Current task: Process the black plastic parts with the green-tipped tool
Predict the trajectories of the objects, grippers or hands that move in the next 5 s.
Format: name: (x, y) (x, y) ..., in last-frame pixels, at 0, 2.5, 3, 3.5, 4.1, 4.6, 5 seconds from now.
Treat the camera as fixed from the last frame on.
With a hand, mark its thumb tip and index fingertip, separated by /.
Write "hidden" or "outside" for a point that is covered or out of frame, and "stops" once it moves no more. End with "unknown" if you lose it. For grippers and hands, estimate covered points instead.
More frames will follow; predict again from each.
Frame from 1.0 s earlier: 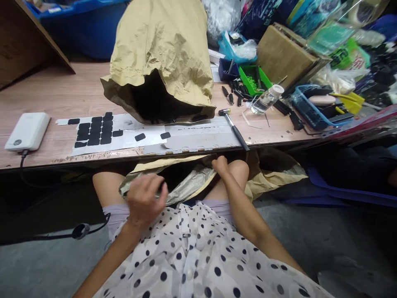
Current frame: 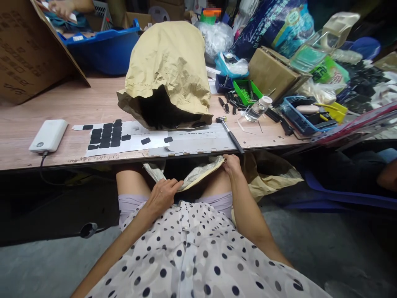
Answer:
tan paper sack with white lining: (185, 174) (175, 179) (170, 175) (173, 174) (177, 174) stops
left hand: (169, 191)/(183, 184) (160, 190)/(159, 198) (157, 193)/(159, 199) (158, 193)/(157, 199) (181, 152)/(182, 152) (167, 130)/(163, 128) (163, 134)/(161, 132)

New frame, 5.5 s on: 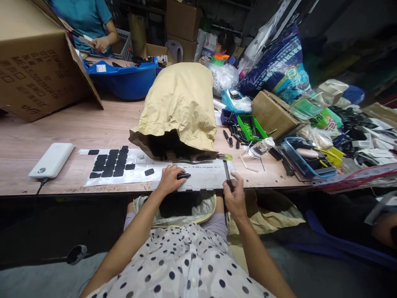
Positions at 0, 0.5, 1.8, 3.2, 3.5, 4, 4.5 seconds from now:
small green-tipped hammer: (229, 179) (201, 185) (223, 177) (221, 182) (221, 183) (219, 179) (201, 191)
black plastic part: hidden hidden hidden hidden (186, 165) (183, 174) (183, 174)
left hand: (183, 178)/(184, 174) (184, 176)/(185, 173) (183, 178)/(184, 173) (181, 158)/(186, 155) (183, 168)/(185, 165) (180, 178)/(182, 172) (181, 177)/(182, 174)
right hand: (224, 182)/(228, 175) (202, 192)/(197, 178) (223, 181)/(220, 171) (216, 181)/(213, 172) (217, 181)/(214, 172) (219, 179)/(217, 177) (196, 193)/(197, 181)

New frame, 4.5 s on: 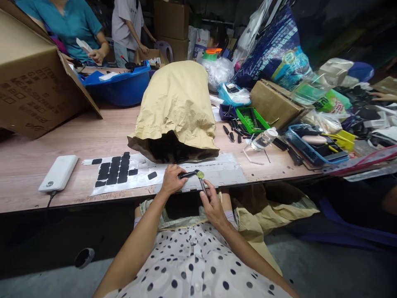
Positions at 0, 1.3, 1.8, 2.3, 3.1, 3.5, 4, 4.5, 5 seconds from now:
small green-tipped hammer: (205, 190) (219, 175) (232, 172) (232, 172) (230, 172) (231, 170) (202, 185) (205, 183) (228, 174)
black plastic part: hidden hidden hidden hidden (180, 159) (184, 173) stops
left hand: (185, 178)/(186, 174) (187, 178)/(187, 174) (187, 175)/(187, 173) (183, 210)/(183, 212) (179, 161)/(179, 159) (185, 174)/(185, 172) stops
right hand: (201, 193)/(201, 180) (218, 176)/(215, 164) (226, 169)/(224, 161) (225, 168)/(224, 160) (224, 168)/(223, 161) (228, 166)/(226, 164) (200, 183)/(193, 173) (203, 183)/(195, 172) (224, 171)/(221, 162)

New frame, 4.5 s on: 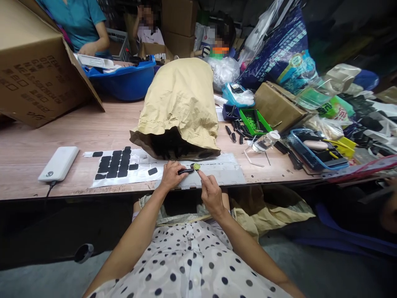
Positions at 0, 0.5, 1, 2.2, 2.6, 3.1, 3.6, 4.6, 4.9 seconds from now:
small green-tipped hammer: (204, 182) (228, 174) (235, 178) (231, 177) (230, 178) (228, 173) (201, 183) (237, 177) (236, 178)
black plastic part: hidden hidden hidden (201, 156) (200, 157) (187, 172) (185, 172) (188, 172) (191, 176)
left hand: (186, 173)/(187, 170) (186, 174)/(186, 172) (186, 173)/(185, 170) (200, 158)/(200, 156) (196, 159)/(197, 158) (186, 174)/(187, 168) (187, 173)/(188, 171) (187, 175)/(187, 172) (189, 177)/(189, 176)
right hand: (202, 181)/(195, 170) (224, 171)/(221, 162) (227, 171)/(224, 164) (225, 170)/(222, 163) (224, 170)/(222, 163) (225, 169)/(223, 162) (198, 181)/(191, 171) (230, 169)/(226, 162) (227, 168)/(225, 162)

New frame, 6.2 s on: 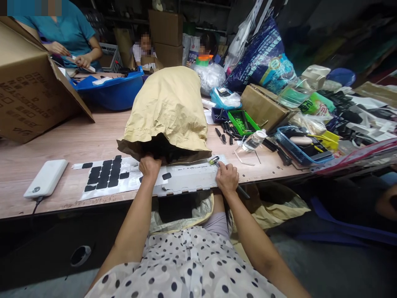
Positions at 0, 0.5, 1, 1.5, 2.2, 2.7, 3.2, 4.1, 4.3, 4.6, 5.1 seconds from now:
small green-tipped hammer: (229, 177) (229, 177) (203, 183) (200, 184) (229, 178) (229, 176) (229, 176) (230, 177) (230, 177) (230, 177) (199, 184)
black plastic part: hidden (182, 178) (182, 178) (182, 177) (182, 178) (185, 211) hidden hidden hidden hidden hidden
black plastic part: hidden hidden hidden hidden hidden hidden hidden (167, 156) (187, 175) (184, 176) (183, 176)
left hand: (159, 158)/(154, 157) (182, 180)/(184, 178) (183, 181)/(184, 178) (183, 181)/(184, 178) (183, 179)/(182, 177) (182, 213)/(184, 213) (183, 222)/(185, 225) (165, 159)/(168, 155) (183, 178)/(186, 176) stops
right hand: (220, 169)/(218, 163) (220, 168)/(218, 163) (201, 178)/(194, 171) (196, 181)/(189, 173) (222, 169)/(217, 162) (221, 168)/(217, 162) (222, 169)/(217, 162) (221, 169)/(217, 162) (221, 169)/(218, 162) (222, 169)/(218, 162) (196, 180)/(188, 172)

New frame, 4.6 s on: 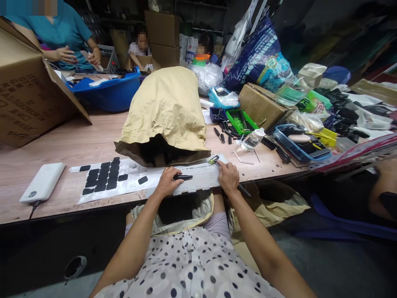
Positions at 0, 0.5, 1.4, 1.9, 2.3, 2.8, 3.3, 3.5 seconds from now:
small green-tipped hammer: (230, 176) (199, 185) (231, 174) stops
black plastic part: (183, 177) (182, 176) (184, 176) (194, 206) hidden hidden hidden hidden
left hand: (181, 180)/(182, 175) (183, 179)/(183, 177) (182, 179)/(182, 177) (190, 206)/(192, 204) (182, 218)/(183, 210) (178, 174)/(180, 174) (157, 155)/(158, 152) (175, 167)/(176, 165)
right hand: (221, 169)/(217, 162) (195, 181)/(187, 173) (223, 165)/(220, 160) (221, 163)/(220, 158) stops

